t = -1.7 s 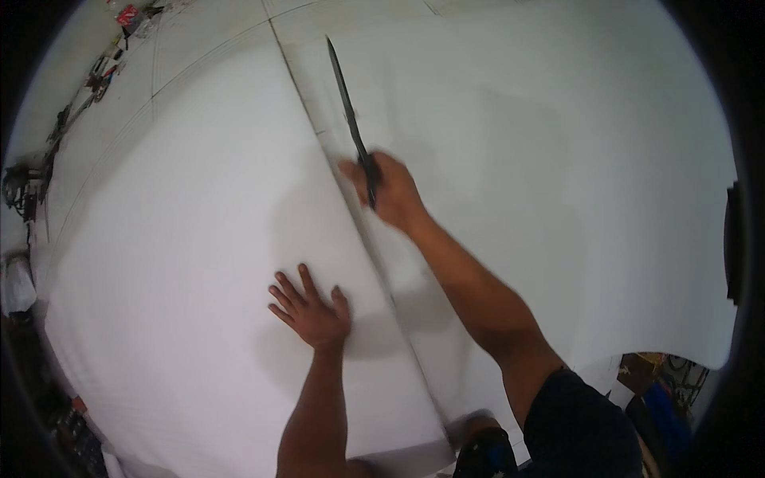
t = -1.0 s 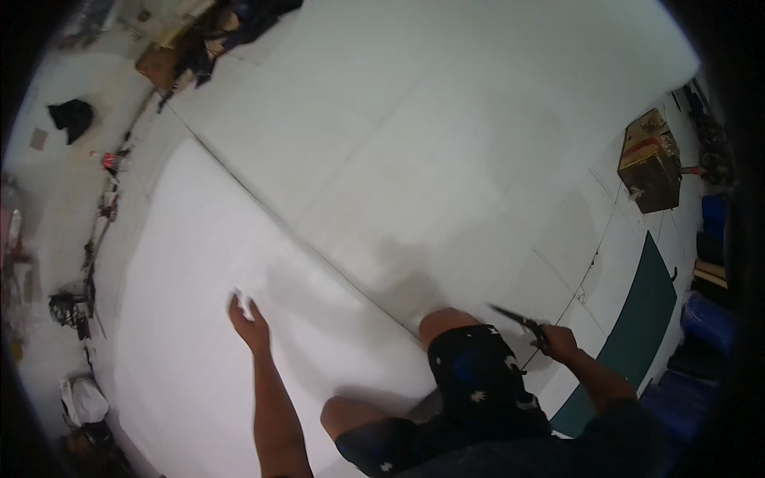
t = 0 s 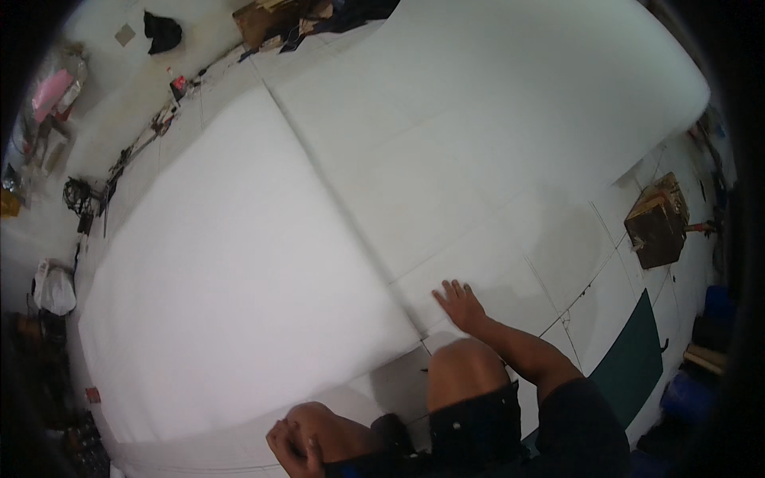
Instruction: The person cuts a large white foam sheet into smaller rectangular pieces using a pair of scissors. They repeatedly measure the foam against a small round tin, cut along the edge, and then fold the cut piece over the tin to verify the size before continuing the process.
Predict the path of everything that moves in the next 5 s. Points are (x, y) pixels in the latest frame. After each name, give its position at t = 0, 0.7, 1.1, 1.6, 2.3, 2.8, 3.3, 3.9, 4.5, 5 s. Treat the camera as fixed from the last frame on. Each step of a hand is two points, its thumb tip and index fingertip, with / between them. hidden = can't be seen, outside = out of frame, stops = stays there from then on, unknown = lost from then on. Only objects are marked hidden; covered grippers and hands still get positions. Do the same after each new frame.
long white foam sheet: (484, 149) outside hidden hidden hidden (23, 273) (43, 355) (38, 371) (50, 394) (48, 375)
left hand: (317, 436)/(289, 420) outside unknown
right hand: (443, 308)/(434, 291) (583, 77)/(575, 85) (626, 296)/(419, 59) unknown

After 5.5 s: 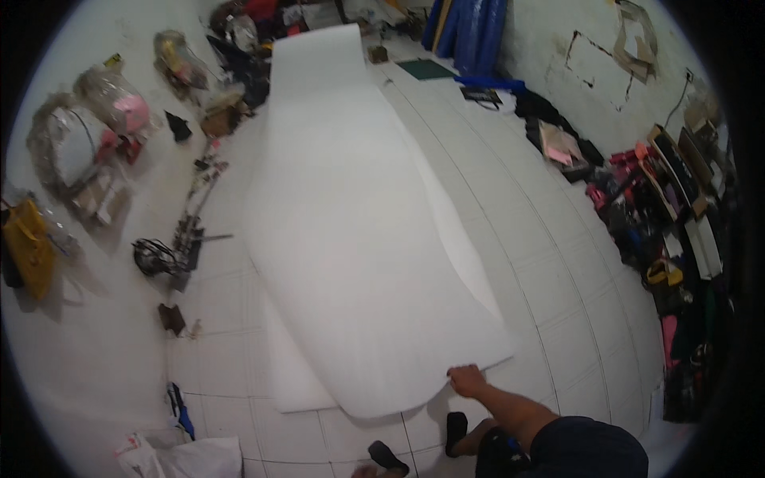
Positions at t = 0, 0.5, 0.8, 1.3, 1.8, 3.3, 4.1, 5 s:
long white foam sheet: (353, 233) (382, 292) (378, 293) (380, 293) (383, 306) (411, 316) (422, 305) (403, 332)
round rusty tin: (423, 369) (423, 369) (423, 369) (423, 369) (420, 369) (424, 408) stops
left hand: (368, 467)/(370, 464) (323, 402)/(335, 385) (313, 374)/(307, 371) (357, 375)/(357, 372) (360, 377)/(354, 382) (364, 387)/(356, 385) (366, 391)/(358, 401) (388, 396)/(382, 379)
right hand: (453, 382)/(451, 376) (461, 349)/(457, 347) (460, 348)/(458, 345) (466, 352)/(468, 348) (416, 367)/(424, 359) (488, 354)/(494, 355) (508, 342)/(520, 339) (515, 337)/(520, 334)

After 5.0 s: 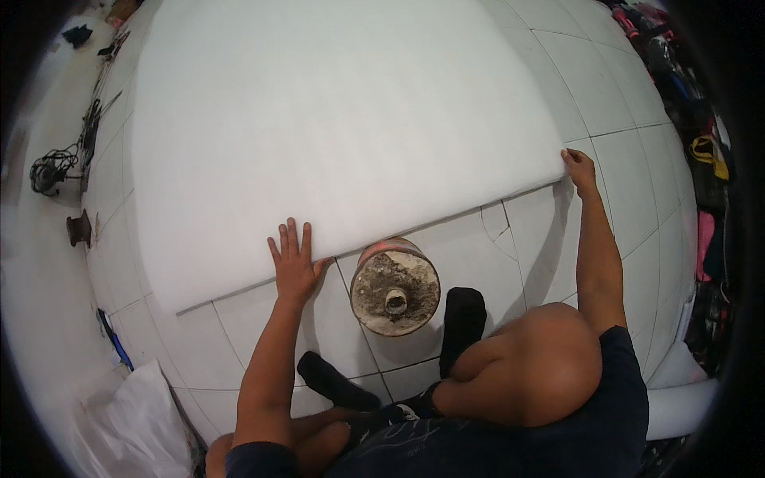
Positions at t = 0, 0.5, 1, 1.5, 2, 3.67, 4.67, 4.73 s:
long white foam sheet: (335, 114) (346, 98) (285, 51) stops
round rusty tin: (394, 288) (394, 288) (398, 287) (410, 293) (363, 169) hidden hidden hidden
left hand: (325, 259)/(306, 224) (334, 258)/(307, 226) (343, 253)/(320, 222) (344, 252)/(319, 221) (339, 260)/(316, 227) (558, 15)/(560, 52) unknown
right hand: (562, 151)/(565, 150) (561, 150)/(564, 156) (416, 317)/(408, 287) (410, 296)/(426, 274) (349, 174)/(373, 159) (718, 163)/(715, 174) unknown

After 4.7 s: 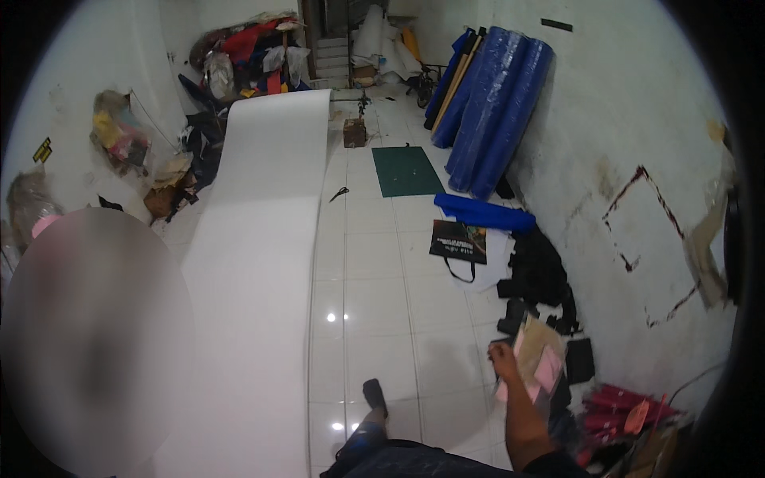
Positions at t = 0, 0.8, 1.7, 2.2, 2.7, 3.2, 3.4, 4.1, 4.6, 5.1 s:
long white foam sheet: (251, 275) (251, 275) (251, 275) (251, 275) (290, 212) (274, 243) (279, 243) (290, 225) stops
left hand: (302, 465)/(298, 470) (331, 280)/(328, 289) (343, 161)/(341, 167) (365, 146)/(367, 150) (331, 180)/(327, 185) (323, 180)/(316, 183) (308, 188)/(303, 194) (311, 227)/(314, 232) stops
right hand: (489, 352)/(489, 355) (469, 203)/(473, 205) (357, 140)/(357, 142) (348, 138)/(351, 143) (320, 144)/(323, 144) (322, 156)/(327, 154) (323, 158)/(326, 153) (323, 185)/(319, 186) (320, 199)/(317, 199) (321, 203)/(318, 203)

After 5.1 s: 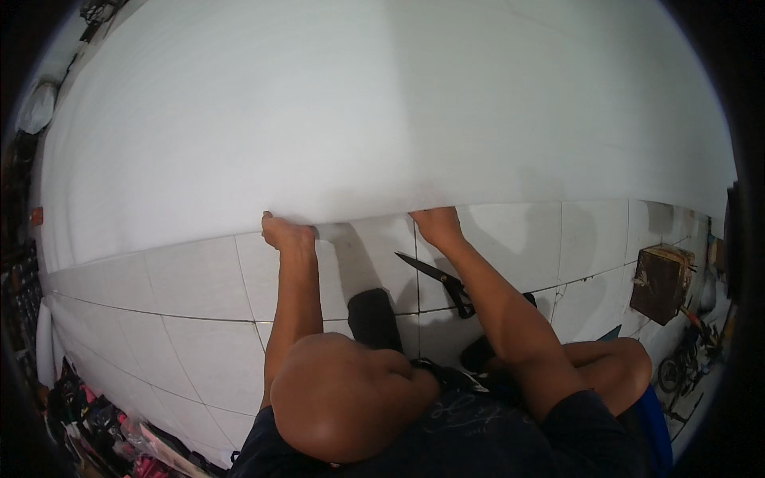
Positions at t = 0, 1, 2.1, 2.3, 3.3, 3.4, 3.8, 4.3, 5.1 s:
large black scissors: (446, 280) (446, 280) (446, 280) (446, 280) (445, 277) (443, 275) (438, 280) (416, 256) (415, 245)
long white foam sheet: (382, 108) (295, 92) (382, 66) (391, 86) stops
left hand: (266, 209)/(275, 200) (290, 206)/(297, 209) (292, 214)/(288, 226) (333, 234)/(288, 198) (386, 218)/(389, 178) (385, 218)/(389, 178) (390, 217)/(389, 179) (396, 216)/(394, 187) (393, 217)/(392, 192)
right hand: (405, 205)/(412, 188) (433, 193)/(434, 200) (375, 224)/(367, 178) (375, 229)/(366, 180) (464, 311)/(466, 287) (463, 314)/(464, 290) (430, 313)/(434, 314) (405, 279)/(413, 282) (405, 273)/(416, 279)

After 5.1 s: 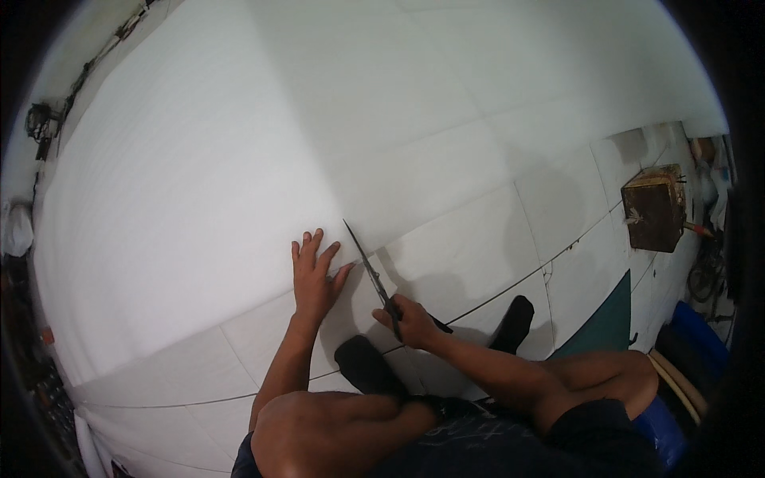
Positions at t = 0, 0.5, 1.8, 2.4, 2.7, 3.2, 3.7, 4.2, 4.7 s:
large black scissors: (378, 284) (360, 249) (312, 150) (302, 115) (301, 119) (301, 116) (298, 116) (269, 48) (269, 45)
left hand: (347, 266)/(336, 244) (347, 268)/(337, 248) (345, 273)/(338, 250) (352, 283)/(342, 252) (270, 161)/(249, 148) (269, 137)/(243, 128) (272, 155)/(244, 140) (269, 150)/(243, 138) (241, 60)/(225, 56)
right hand: (375, 315)/(391, 315) (357, 281)/(376, 289) (300, 168)/(324, 193) (287, 129)/(311, 153) (289, 135)/(311, 152) (296, 139)/(316, 156) (294, 143)/(311, 154) (263, 65)/(283, 82) (264, 63)/(281, 76)

